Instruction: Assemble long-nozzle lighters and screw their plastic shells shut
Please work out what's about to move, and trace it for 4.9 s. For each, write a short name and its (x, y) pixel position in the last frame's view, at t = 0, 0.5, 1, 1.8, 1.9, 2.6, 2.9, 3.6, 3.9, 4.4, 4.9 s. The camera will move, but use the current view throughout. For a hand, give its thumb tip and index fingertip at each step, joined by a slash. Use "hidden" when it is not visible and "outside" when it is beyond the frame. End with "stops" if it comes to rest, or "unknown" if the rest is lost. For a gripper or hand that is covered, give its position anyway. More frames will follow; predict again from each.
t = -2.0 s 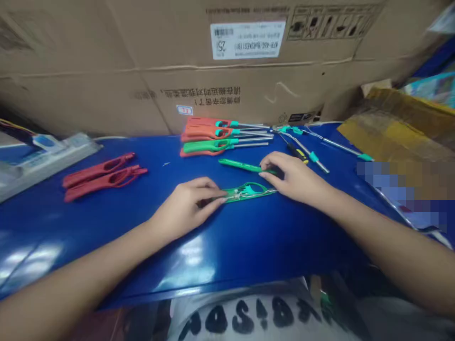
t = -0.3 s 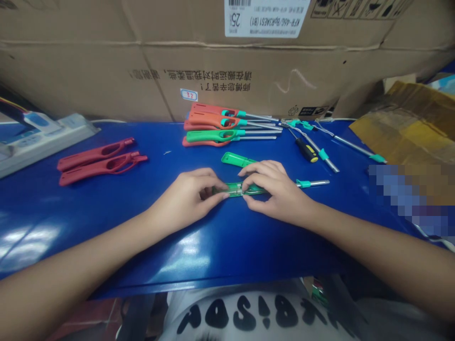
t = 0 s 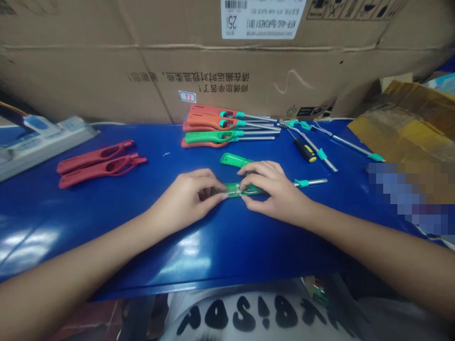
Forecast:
green plastic shell cover: (240, 162) (240, 162) (240, 162) (240, 162) (240, 162) (247, 166) (255, 155) (245, 182) (245, 185) stops
left hand: (228, 196)/(230, 193) (228, 196)/(229, 193) (228, 195)/(228, 193) (227, 195)/(228, 193) (226, 196)/(227, 193) (224, 195)/(228, 191) (224, 189)/(229, 179) (225, 195)/(233, 181) (228, 197)/(237, 185) (226, 196)/(234, 185) (225, 198)/(233, 186)
right hand: (245, 196)/(243, 194) (245, 196)/(242, 194) (243, 199)/(239, 190) (250, 199)/(242, 195) (250, 197)/(242, 192) (275, 174)/(268, 173) (272, 163)/(274, 164) (260, 190)/(251, 172) (261, 194)/(254, 180) (258, 195)/(252, 181) (255, 196)/(250, 180)

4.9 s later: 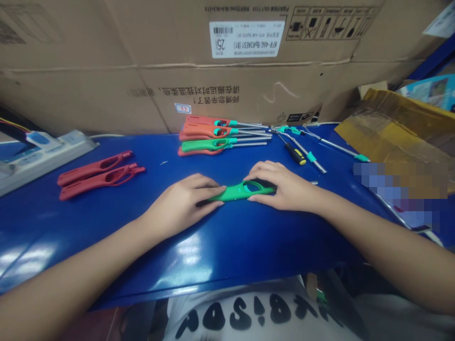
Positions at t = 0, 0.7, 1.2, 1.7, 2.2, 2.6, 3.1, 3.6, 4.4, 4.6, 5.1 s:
green plastic shell cover: (238, 191) (237, 190) (236, 189) (236, 190) (233, 188) (233, 189) (233, 194) (230, 198) (228, 193) (231, 196) (231, 192)
left hand: (221, 202)/(228, 191) (221, 201)/(227, 190) (222, 201)/(227, 190) (222, 202)/(226, 190) (221, 199)/(224, 187) (221, 199)/(223, 194) (225, 204)/(224, 200) (229, 211)/(233, 190) (227, 207)/(228, 196) (225, 206)/(228, 195) (223, 203)/(225, 195)
right hand: (250, 199)/(245, 185) (249, 196)/(243, 185) (247, 194)/(242, 183) (248, 196)/(243, 184) (248, 195)/(245, 187) (248, 195)/(247, 187) (248, 200)/(251, 193) (248, 191)/(253, 201) (252, 191)/(250, 188) (249, 197)/(248, 193) (256, 186)/(262, 191)

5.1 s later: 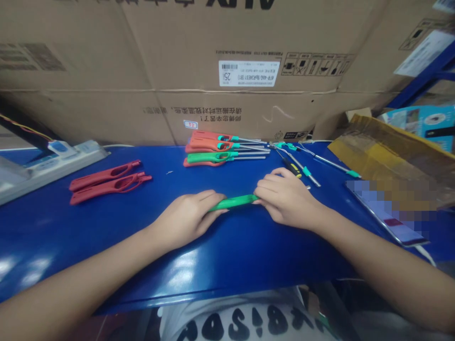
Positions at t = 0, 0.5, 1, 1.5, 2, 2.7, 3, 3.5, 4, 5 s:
green long-nozzle lighter body: (232, 203) (228, 207) (230, 211) (231, 219) (233, 218) (228, 204) (232, 205) stops
green plastic shell cover: (232, 202) (227, 207) (230, 210) (231, 218) (232, 217) (227, 203) (230, 204) stops
black and yellow screwdriver: (292, 168) (292, 168) (292, 168) (292, 168) (292, 168) (292, 168) (290, 159) (208, 177) (184, 169) (188, 171)
left hand: (224, 211)/(227, 204) (229, 214)/(228, 204) (229, 217)/(221, 218) (229, 227)/(216, 230) (231, 225)/(218, 228) (212, 212)/(217, 200) (209, 212)/(219, 202) (227, 216)/(235, 202) stops
right hand: (256, 197)/(261, 202) (246, 207)/(244, 192) (244, 211)/(241, 206) (243, 219)/(240, 221) (243, 218)/(241, 219) (274, 174)/(276, 166) (288, 168)/(287, 161) (214, 176)/(209, 175) (191, 169)/(188, 168) (198, 170)/(194, 171)

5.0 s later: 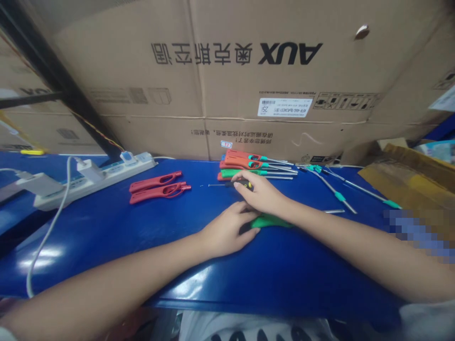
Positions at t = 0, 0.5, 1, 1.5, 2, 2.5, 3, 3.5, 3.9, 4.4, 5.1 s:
black and yellow screwdriver: (241, 184) (242, 187) (245, 177) (261, 177) (262, 181) (261, 182) (262, 183) (261, 184) (297, 170) (314, 180) (313, 179)
left hand: (260, 230)/(269, 220) (259, 229)/(268, 217) (243, 203)/(238, 202) (218, 181)/(216, 182) (209, 183)/(209, 185) (206, 182)/(208, 183) (206, 182)/(208, 183) (207, 183)/(209, 182) (226, 172)/(229, 175) (241, 196)/(246, 195) (242, 199)/(246, 197)
right hand: (236, 183)/(232, 184) (240, 184)/(237, 185) (250, 174)/(247, 175) (258, 174)/(252, 175) (256, 179)/(251, 180) (256, 179)/(251, 179) (257, 180)/(251, 180) (255, 181)/(250, 181) (285, 164)/(277, 168) (298, 180)/(290, 184) (299, 178)/(292, 183)

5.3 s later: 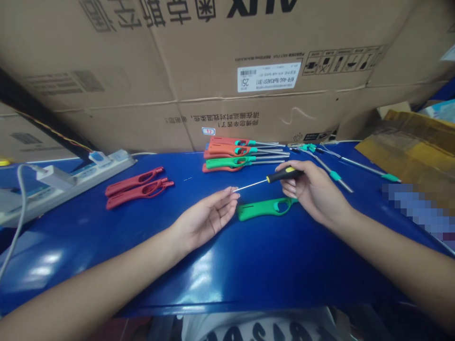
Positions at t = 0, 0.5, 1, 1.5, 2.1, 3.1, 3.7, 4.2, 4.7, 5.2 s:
black and yellow screwdriver: (279, 176) (281, 174) (281, 176) (282, 176) (284, 179) (250, 179) (260, 170) (258, 175) (253, 180) (259, 190)
tiny metal screw: (233, 191) (237, 190) (237, 196) (237, 196) (240, 202) (247, 218) hidden hidden hidden hidden
left hand: (229, 191)/(233, 189) (229, 194)/(235, 190) (241, 202)/(242, 195) (242, 203)/(241, 201) (244, 208)/(241, 206) (250, 222)/(246, 224) (244, 222)/(249, 203) (245, 223)/(250, 205) (247, 225)/(252, 208) (251, 231)/(258, 214)
right hand: (288, 163)/(280, 170) (293, 160)/(284, 167) (291, 161)/(283, 170) (292, 163)/(283, 170) (293, 166)/(287, 173) (244, 195)/(235, 152) (249, 180)/(255, 143) (249, 189)/(250, 151) (244, 198)/(242, 159) (249, 198)/(235, 173)

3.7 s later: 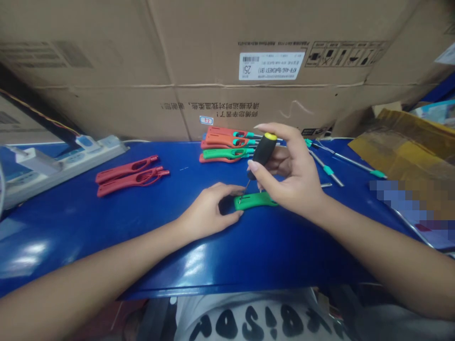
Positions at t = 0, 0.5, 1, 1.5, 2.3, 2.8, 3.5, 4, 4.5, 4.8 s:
green long-nozzle lighter body: (259, 200) (257, 201) (254, 203) (261, 207) stops
green plastic shell cover: (257, 199) (255, 200) (252, 202) (260, 206) stops
black and yellow screwdriver: (260, 159) (257, 164) (253, 169) (259, 178) (252, 173) (264, 180) (263, 182) (253, 178) (264, 180) (265, 178)
left hand: (240, 212)/(246, 193) (241, 213)/(246, 196) (243, 214)/(249, 198) (246, 220)/(254, 204) (248, 223)/(258, 208) stops
right hand: (248, 168)/(256, 131) (248, 178)/(252, 139) (242, 187)/(243, 146) (248, 186)/(235, 160) (263, 168)/(240, 151) (250, 185)/(243, 159) (251, 188)/(242, 164) (260, 173)/(236, 159) (251, 185)/(242, 165) (248, 190)/(242, 164)

